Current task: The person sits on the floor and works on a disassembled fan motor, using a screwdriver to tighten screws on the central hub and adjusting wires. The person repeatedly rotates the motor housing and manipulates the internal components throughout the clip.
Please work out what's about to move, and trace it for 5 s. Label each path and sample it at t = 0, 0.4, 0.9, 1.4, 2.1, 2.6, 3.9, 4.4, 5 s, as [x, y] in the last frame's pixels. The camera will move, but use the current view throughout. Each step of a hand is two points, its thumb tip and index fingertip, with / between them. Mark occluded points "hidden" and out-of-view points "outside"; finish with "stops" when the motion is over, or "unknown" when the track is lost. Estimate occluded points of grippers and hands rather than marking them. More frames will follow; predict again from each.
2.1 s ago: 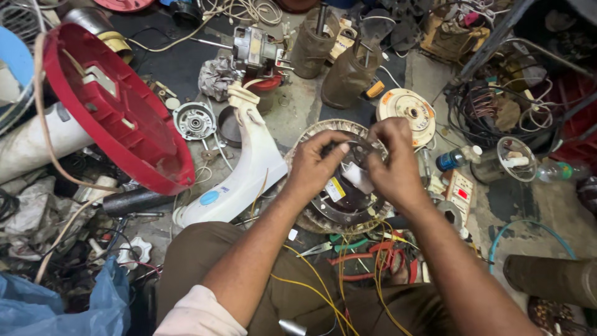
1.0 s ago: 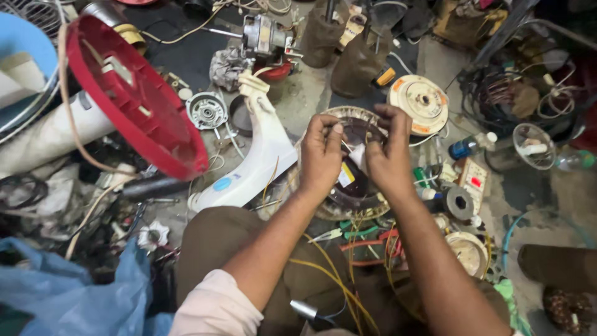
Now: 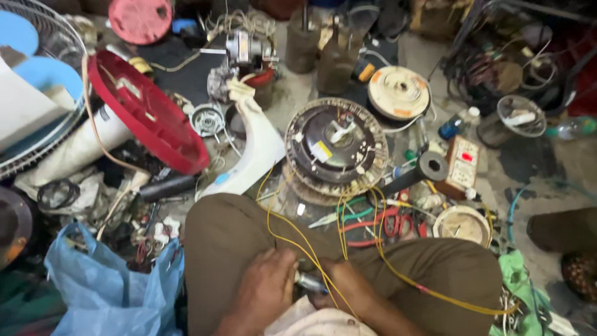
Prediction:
white cylindrical capacitor: [279, 255] [286, 268] [296, 285] stops
silver capacitor with blue leads: [311, 282] [320, 192] [311, 132] [326, 144] [339, 132] [348, 140] [358, 158] stops
left hand: [295, 265]/[291, 262] [335, 195]/[324, 170] [304, 142]/[314, 123] [320, 151]/[324, 130] [326, 136]/[327, 121] [338, 148]/[338, 133] [358, 171]/[355, 167] [362, 181]/[362, 174] [360, 179]/[364, 169]
right hand: [320, 296]/[323, 280] [331, 213]/[342, 199] [335, 134]/[337, 121] [340, 143]/[342, 133] [379, 141]/[381, 130] [374, 133]/[374, 127] [375, 164]/[378, 164] [374, 171]/[370, 171] [373, 170]/[369, 173]

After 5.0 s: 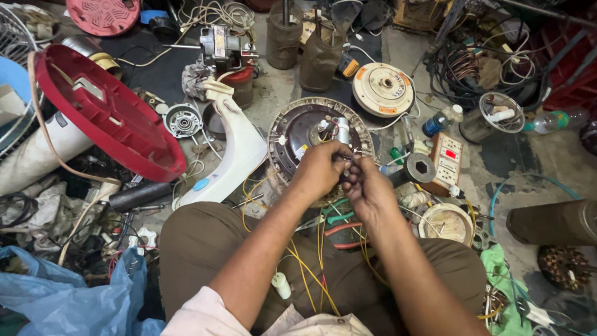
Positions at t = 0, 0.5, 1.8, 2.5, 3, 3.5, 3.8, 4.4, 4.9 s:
left hand: [346, 164]/[350, 153] [347, 165]/[350, 156] [342, 172]/[345, 163] [344, 174]/[345, 167] [344, 175]/[345, 167] [337, 167]/[338, 161] [340, 173]/[346, 159] [339, 171]/[339, 162] [344, 168]/[341, 162]
right hand: [359, 155]/[355, 159] [363, 169]/[356, 154] [356, 161]/[356, 160] [355, 170]/[357, 166] [354, 175]/[359, 167] [361, 189]/[364, 171] [359, 189]/[364, 182] [344, 140]/[350, 120] [360, 153]/[364, 150]

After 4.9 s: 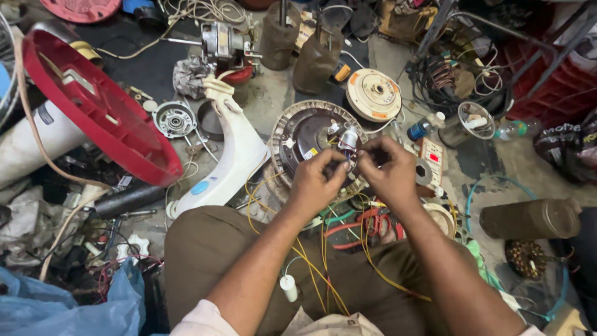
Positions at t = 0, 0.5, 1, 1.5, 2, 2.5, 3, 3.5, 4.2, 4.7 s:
silver capacitor with blue leads: [349, 140] [349, 140] [349, 140] [349, 140] [349, 140] [349, 140] [349, 140] [349, 140] [348, 138] [342, 127]
left hand: [347, 166]/[344, 160] [347, 161]/[345, 155] [345, 169]/[351, 157] [342, 170]/[351, 157] [342, 171]/[351, 158] [342, 170]/[349, 160] [340, 168]/[349, 156] [340, 168]/[348, 157] [342, 117]/[346, 100] [341, 126]/[333, 116]
right hand: [361, 152]/[365, 149] [357, 166]/[357, 158] [367, 159]/[365, 155] [364, 170]/[359, 155] [364, 169]/[366, 162] [359, 164]/[362, 161] [358, 158]/[355, 162] [356, 168]/[358, 160] [381, 253]/[382, 244] [327, 300]/[324, 287]

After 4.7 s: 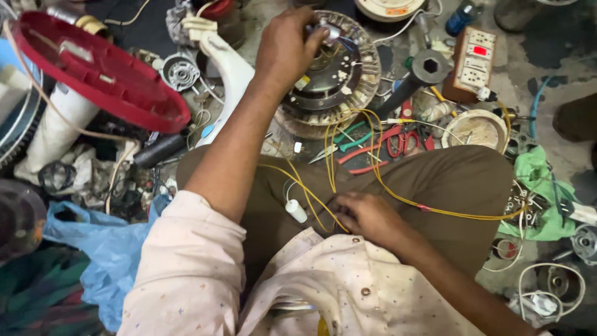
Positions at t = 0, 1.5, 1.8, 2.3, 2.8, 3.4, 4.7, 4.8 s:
round dark fan motor: [322, 67] [322, 67] [322, 67] [322, 67] [322, 67] [317, 64] [304, 55] [303, 52]
yellow-handled screwdriver: hidden hidden hidden hidden [368, 198] [426, 112] [372, 82] [376, 72]
long yellow test wires: [332, 173] [332, 173] [332, 173] [332, 173] [366, 147] [330, 171] stops
left hand: [325, 31]/[315, 21] [275, 112]/[274, 94] [297, 120]/[296, 102] [269, 112]/[268, 94] [259, 113]/[258, 95] [313, 41]/[314, 20] [342, 41]/[340, 35] [340, 42]/[340, 33]
right hand: [340, 218]/[337, 207] [337, 240]/[341, 234] [337, 249]/[339, 242] [342, 241]/[342, 233] [362, 202]/[357, 196] [406, 105]/[397, 105] [372, 46]/[370, 57] [365, 46]/[369, 57]

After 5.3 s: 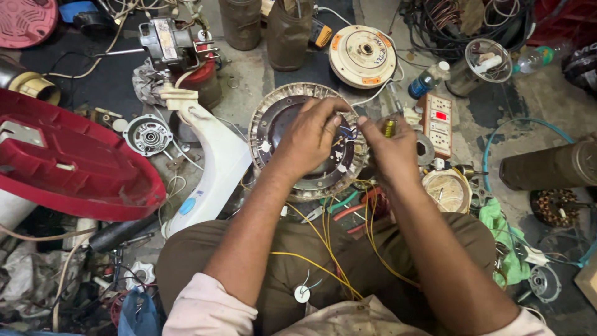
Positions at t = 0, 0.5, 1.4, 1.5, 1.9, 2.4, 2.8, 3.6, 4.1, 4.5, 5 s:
yellow-handled screwdriver: [388, 129] [387, 110] [365, 161] [363, 161] [362, 157] [359, 150] [363, 166] [356, 166] [359, 176] [354, 159] [363, 152]
left hand: [338, 119]/[342, 111] [330, 145]/[327, 128] [332, 154]/[336, 147] [333, 154]/[336, 148] [334, 152]/[343, 137] [329, 151]/[333, 145] [327, 154]/[334, 144] [325, 155]/[338, 144] [327, 154]/[337, 145] [327, 152]/[336, 143] [330, 160]/[319, 155]
right hand: [361, 119]/[369, 124] [367, 105]/[371, 108] [348, 155]/[347, 152] [345, 154]/[344, 152] [348, 153]/[344, 154] [347, 151]/[345, 159] [346, 161]/[360, 152] [350, 169]/[354, 152] [347, 150]/[348, 159] [345, 158]/[348, 149] [344, 148]/[338, 148]

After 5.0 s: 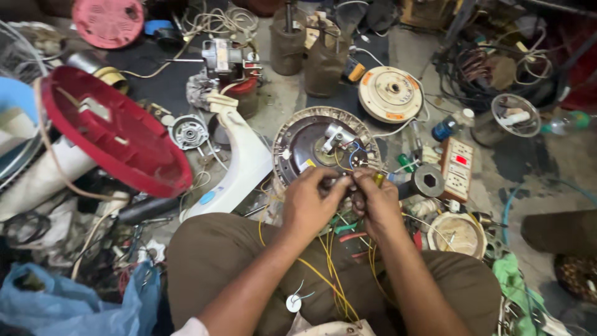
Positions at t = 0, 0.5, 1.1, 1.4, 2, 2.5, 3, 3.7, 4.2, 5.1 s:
silver capacitor with blue leads: [340, 134] [340, 134] [340, 134] [340, 134] [340, 134] [340, 134] [335, 131] [327, 128] stops
yellow-handled screwdriver: [377, 180] [368, 184] [350, 167] [350, 170] [350, 169] [349, 168] [358, 169] [362, 193] hidden hidden
left hand: [343, 179]/[334, 174] [342, 179]/[337, 173] [317, 167]/[321, 162] [320, 158]/[320, 143] [317, 154]/[324, 137] [318, 154]/[325, 137] [322, 158]/[323, 143] [330, 163]/[332, 128] [329, 160]/[328, 129] [326, 158]/[327, 129]
right hand: [360, 173]/[354, 173] [357, 179]/[352, 167] [332, 166]/[333, 159] [334, 162]/[337, 157] [335, 156]/[339, 156] [336, 155]/[338, 156] [345, 157]/[349, 149] [362, 206]/[365, 184] [340, 190]/[339, 176] [344, 181]/[340, 171]

